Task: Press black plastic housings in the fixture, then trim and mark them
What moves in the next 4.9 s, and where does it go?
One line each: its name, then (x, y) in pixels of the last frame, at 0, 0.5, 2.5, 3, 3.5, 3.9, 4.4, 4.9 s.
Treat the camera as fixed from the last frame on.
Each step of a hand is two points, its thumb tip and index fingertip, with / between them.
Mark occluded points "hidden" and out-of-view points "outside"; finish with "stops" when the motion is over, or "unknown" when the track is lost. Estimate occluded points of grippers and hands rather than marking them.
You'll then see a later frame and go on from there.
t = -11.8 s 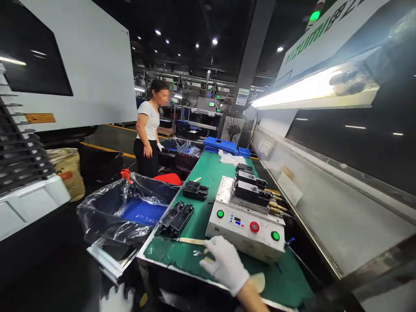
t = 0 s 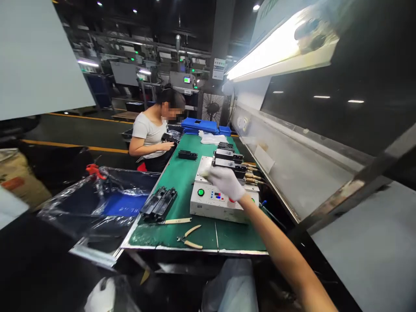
black plastic housing: (165, 204) (168, 199) (142, 260) (154, 263) (166, 266) (182, 286) (182, 293) (181, 302)
flat trimming knife with cream handle: (176, 221) (176, 221) (176, 305) (190, 275) (198, 297) (205, 291) (219, 243) (199, 283)
cream half-round pad: (211, 178) hidden (237, 234) stops
left hand: (111, 279)/(109, 280) (169, 199)/(165, 199) (125, 268)/(142, 240) unknown
right hand: (208, 177)/(200, 175) (232, 239)/(224, 233) (181, 299)/outside (193, 275)/(187, 288) (199, 296)/(194, 289) (206, 289)/(203, 289) (220, 247)/(219, 249) (199, 283)/(190, 279)

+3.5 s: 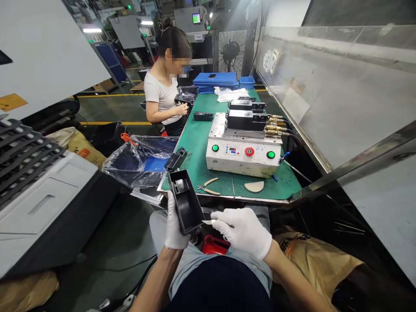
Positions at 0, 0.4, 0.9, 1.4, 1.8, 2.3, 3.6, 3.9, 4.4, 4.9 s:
black plastic housing: (186, 201) (201, 215) (201, 220) (201, 224) (201, 226) (201, 224) (205, 233) (207, 237) (206, 231) (202, 217)
flat trimming knife with cream handle: (213, 223) (219, 220) (234, 190) (211, 213) (211, 214) (214, 213) (226, 202) (217, 199) (212, 207) (206, 230)
left hand: (172, 191)/(190, 189) (191, 199)/(207, 207) unknown
right hand: (213, 221)/(210, 218) (219, 218)/(218, 219) (234, 192)/(234, 195) (211, 213)/(204, 210) (212, 213)/(205, 210) (215, 212)/(209, 222) (227, 201)/(226, 220) (218, 198)/(226, 215) (213, 204)/(226, 219) (207, 226)/(218, 240)

